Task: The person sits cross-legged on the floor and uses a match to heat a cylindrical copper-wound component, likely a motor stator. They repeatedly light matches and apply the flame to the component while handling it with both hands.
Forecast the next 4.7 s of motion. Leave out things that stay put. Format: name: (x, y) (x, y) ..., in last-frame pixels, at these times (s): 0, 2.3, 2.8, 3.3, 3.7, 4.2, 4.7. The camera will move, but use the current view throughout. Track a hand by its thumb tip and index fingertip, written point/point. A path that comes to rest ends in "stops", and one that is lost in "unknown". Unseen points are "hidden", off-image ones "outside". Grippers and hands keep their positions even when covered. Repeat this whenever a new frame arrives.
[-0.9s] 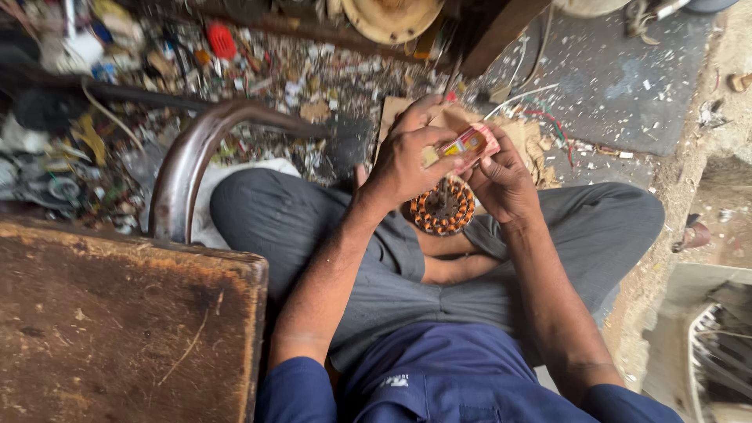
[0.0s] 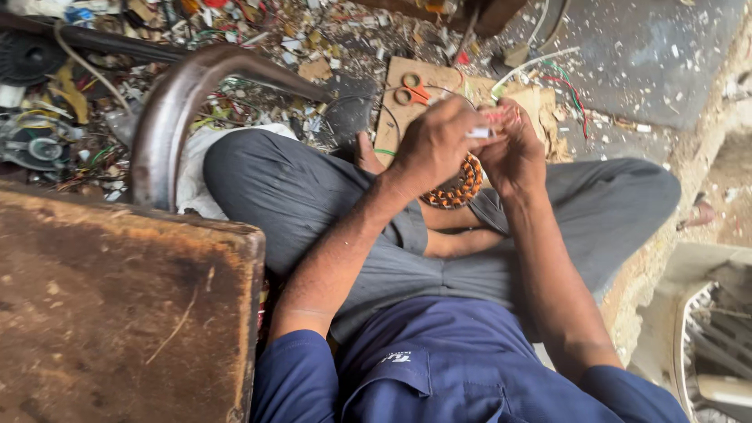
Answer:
yellow and red matchbox: (478, 133) hidden hidden hidden outside (475, 154) (475, 143)
right hand: (513, 121)/(503, 102) (526, 111)/(519, 107) (523, 114)/(518, 108) (521, 118)/(517, 112) (522, 115)/(519, 109) (481, 165)/(483, 138) (485, 152)/(488, 142)

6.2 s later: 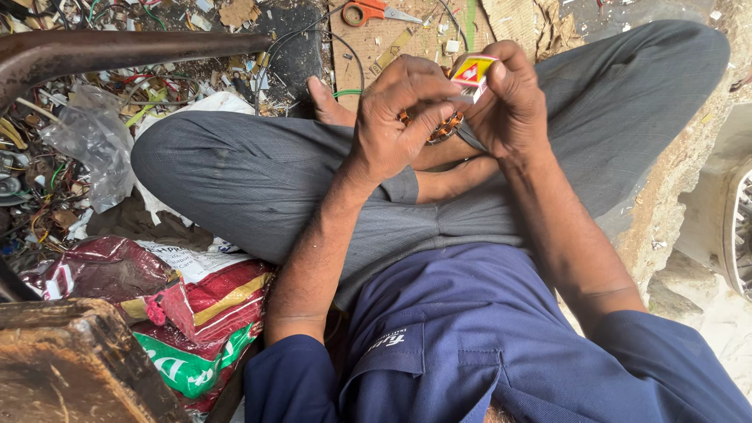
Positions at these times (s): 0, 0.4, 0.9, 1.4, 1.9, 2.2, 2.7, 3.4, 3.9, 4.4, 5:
yellow and red matchbox: (471, 75) (467, 100) (466, 113) (477, 128) (471, 124) (457, 126) (451, 98) (459, 69) (484, 21) (489, 10) (489, 10)
copper-wound motor stator with shaft: (432, 120) (432, 120) (432, 120) (432, 120) (432, 120) (432, 120) (432, 120) (432, 120) (432, 120) (448, 115) (457, 101)
matchstick: hidden hidden hidden hidden hidden hidden hidden hidden (387, 34) (413, 71) (431, 87)
left hand: (454, 109)/(455, 87) (458, 132)/(475, 112) (457, 139)/(469, 125) (458, 158)/(454, 120) (464, 155)/(478, 140) (454, 148)/(448, 143) (422, 100)/(423, 89) (412, 83)/(412, 77) (375, 40)/(374, 28) (404, 72)/(394, 50) (421, 80)/(410, 50)
right hand: (499, 69)/(488, 62) (495, 74)/(475, 77) (485, 81)/(469, 89) (497, 100)/(476, 102) (485, 93)/(465, 101) (473, 93)/(443, 97) (484, 100)/(449, 74) (476, 77)/(466, 53) (469, 51)/(476, 31) (433, 41)/(430, 68) (436, 16)/(430, 51)

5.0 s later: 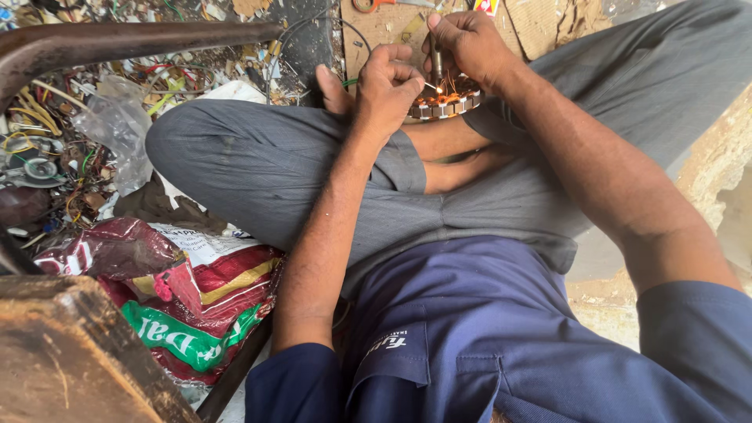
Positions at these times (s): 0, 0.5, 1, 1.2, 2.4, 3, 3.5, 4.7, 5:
copper-wound motor stator with shaft: (444, 99) (434, 97) (434, 99) (434, 100) (434, 108) (431, 107) (428, 114) (482, 147) (481, 133)
left hand: (421, 80)/(409, 50) (419, 76)/(406, 43) (419, 77)/(408, 45) (420, 77)/(410, 46) (425, 81)/(410, 53) (426, 82)/(412, 54) (424, 78)/(409, 52) (453, 56)/(440, 11) (453, 55)/(446, 2)
right hand: (431, 15)/(428, 50) (428, 18)/(425, 52) (430, 19)/(426, 54) (430, 19)/(427, 54) (428, 24)/(427, 58) (426, 22)/(426, 57) (424, 28)/(427, 60) (442, 9)/(455, 43) (448, 9)/(447, 40)

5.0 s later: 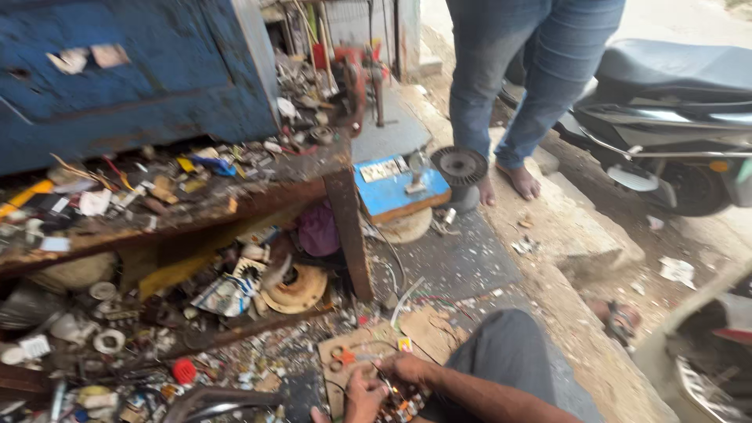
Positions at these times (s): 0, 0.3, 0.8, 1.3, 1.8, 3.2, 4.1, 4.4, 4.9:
right hand: (372, 364)/(379, 380) (374, 364)/(383, 379) (367, 366)/(379, 379) (387, 381)/(382, 375) (374, 357)/(386, 370) stops

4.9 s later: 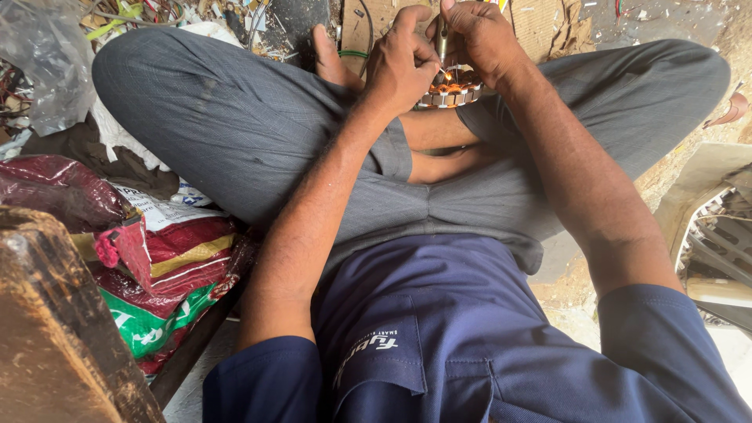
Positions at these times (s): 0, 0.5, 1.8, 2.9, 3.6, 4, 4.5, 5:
copper-wound motor stator with shaft: (448, 88) (445, 90) (448, 37) (443, 88) (455, 91) (452, 92) stops
matchstick: (444, 72) (441, 73) (427, 9) hidden (426, 70) (454, 76) stops
left hand: (434, 61)/(425, 14) (431, 62)/(421, 14) (418, 8)/outside (410, 7)/outside (419, 66)/(403, 30) (443, 72)/(428, 35) (438, 72)/(422, 38) (440, 70)/(428, 38)
right hand: (445, 0)/(438, 32) (444, 1)/(433, 36) (463, 9)/(458, 18) (444, 114)/(442, 94) (460, 24)/(450, 35) (450, 38)/(443, 44) (457, 25)/(440, 41) (447, 31)/(435, 45)

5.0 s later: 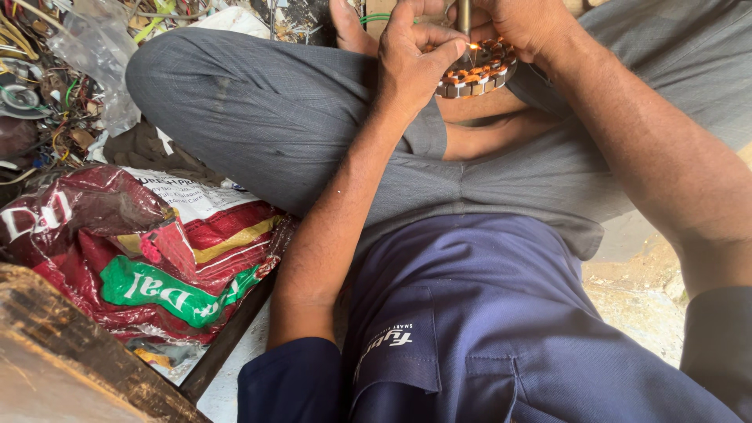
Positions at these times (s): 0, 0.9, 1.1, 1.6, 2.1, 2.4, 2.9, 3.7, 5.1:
yellow and red matchbox: hidden hidden outside outside (512, 22) (457, 28) hidden hidden (453, 93)
copper-wound motor stator with shaft: (472, 69) (491, 90) (480, 88) (461, 106) stops
right hand: outside/(455, 12) (463, 14)/(460, 25) (459, 8)/(456, 32) outside outside (487, 24)/outside outside unknown

